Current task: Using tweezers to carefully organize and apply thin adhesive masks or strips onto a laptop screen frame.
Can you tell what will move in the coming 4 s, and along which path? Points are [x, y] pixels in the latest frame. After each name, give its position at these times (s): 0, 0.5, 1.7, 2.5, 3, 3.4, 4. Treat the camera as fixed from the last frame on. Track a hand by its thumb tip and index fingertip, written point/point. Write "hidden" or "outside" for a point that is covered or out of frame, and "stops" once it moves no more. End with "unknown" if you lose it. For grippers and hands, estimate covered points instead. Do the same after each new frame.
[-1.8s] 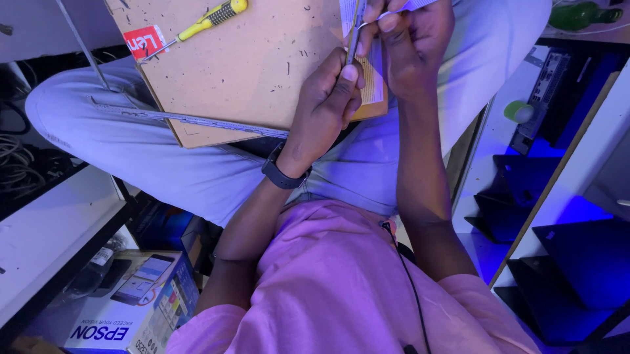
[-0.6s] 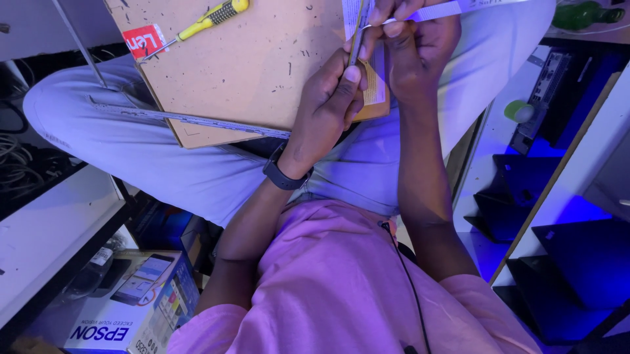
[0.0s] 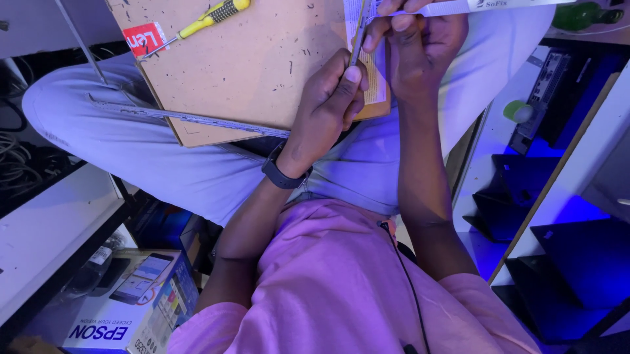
thin laptop screen frame: [359, 35] [365, 26] [377, 32] [377, 26] [369, 30] [362, 37] [364, 37]
curved metal tweezers: [458, 6] [440, 46] [432, 54] [422, 59] [419, 64] [403, 103] [403, 87]
left hand: [354, 71]/[359, 88] [357, 75]/[369, 83] [362, 87]/[370, 89] [359, 107]/[367, 63] [358, 122]/[357, 110] [360, 117]/[355, 120] [362, 114]/[357, 121]
right hand: [400, 20]/[410, 13] [392, 38]/[408, 26] [406, 33]/[404, 29] [382, 49]/[397, 44] [391, 62]/[390, 55] [361, 105]/[372, 97] [371, 91]/[377, 87]

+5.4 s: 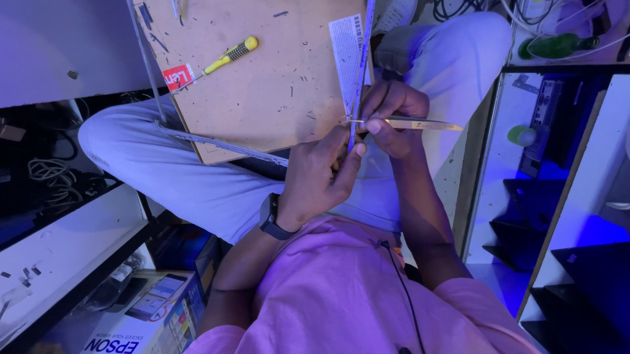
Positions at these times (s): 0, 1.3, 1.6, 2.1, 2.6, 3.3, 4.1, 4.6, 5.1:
curved metal tweezers: [406, 123] [398, 111] [406, 86] [409, 95] [410, 85] [407, 106] [406, 102] [401, 114] [404, 97]
right hand: [368, 119]/[378, 119] [364, 96]/[378, 97] [376, 73]/[389, 74] [370, 83]/[386, 81] [369, 78]/[383, 78] [368, 93]/[383, 93] [371, 89]/[385, 88] [362, 100]/[376, 103] [371, 79]/[384, 79]

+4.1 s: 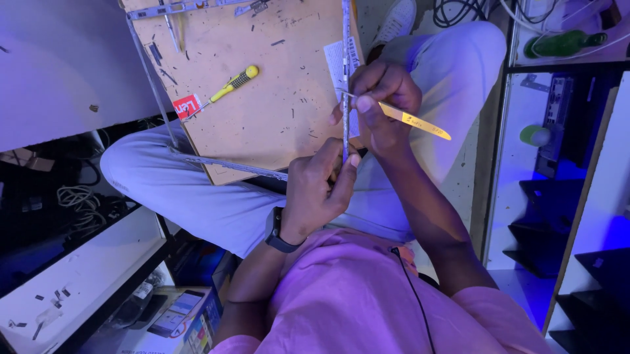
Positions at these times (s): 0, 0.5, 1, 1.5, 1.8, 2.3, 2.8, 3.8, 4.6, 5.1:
thin laptop screen frame: [345, 83] [346, 88] [342, 90] [347, 87] [344, 88] [345, 88] [348, 90] stops
curved metal tweezers: [397, 114] [392, 126] [394, 110] [397, 103] [400, 95] [401, 103] [405, 119] [407, 121] [406, 154] [406, 168]
right hand: [362, 104]/[376, 102] [353, 115]/[368, 117] [360, 96]/[373, 94] [360, 92]/[376, 90] [363, 86]/[377, 84] [361, 86]/[379, 86] [360, 98]/[382, 98] [357, 106]/[378, 109] [359, 138]/[374, 141] [353, 154]/[368, 156]

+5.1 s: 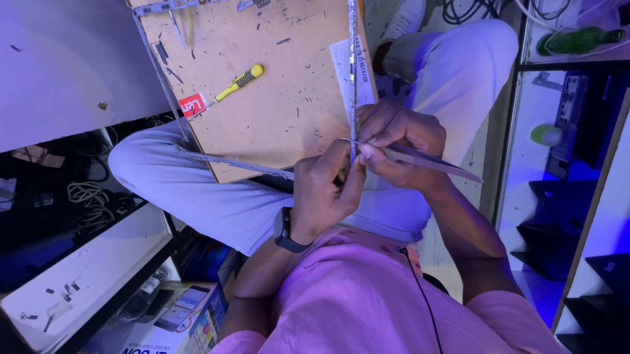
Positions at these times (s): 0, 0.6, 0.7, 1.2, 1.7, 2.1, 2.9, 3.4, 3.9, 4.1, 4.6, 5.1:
curved metal tweezers: [415, 158] [420, 168] [420, 160] [422, 156] [418, 163] [422, 158] [425, 170] [424, 174] [423, 174] [420, 179] [418, 187] [416, 188]
left hand: [359, 155]/[363, 162] [362, 155]/[361, 163] [361, 154]/[362, 162] [362, 155]/[365, 160] [360, 152]/[364, 160] [360, 150]/[361, 157] [367, 156]/[364, 160] [366, 153]/[359, 164] [369, 152]/[360, 159] [371, 153]/[360, 158] [371, 156]/[356, 163] [344, 151]/[362, 165]
right hand: [359, 145]/[375, 147] [362, 143]/[380, 147] [365, 134]/[383, 140] [369, 132]/[383, 137] [367, 137]/[383, 143] [367, 136]/[384, 141] [375, 146]/[386, 147] [378, 151]/[379, 144] [377, 150]/[378, 149] [377, 150]/[378, 151] [371, 152]/[375, 156] [372, 155]/[378, 158]

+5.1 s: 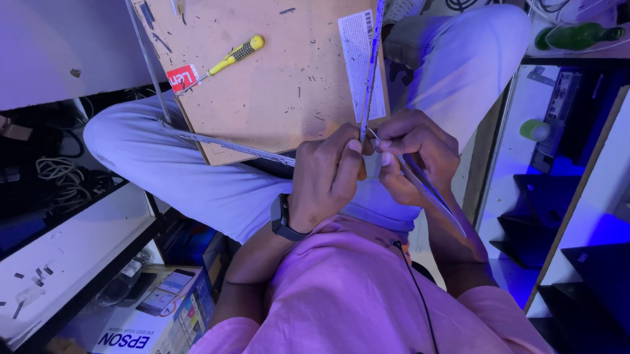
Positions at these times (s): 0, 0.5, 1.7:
curved metal tweezers: [421, 184] [416, 186] [408, 194]
left hand: [354, 140]/[368, 157] [350, 142]/[372, 159] [372, 142]/[369, 155]

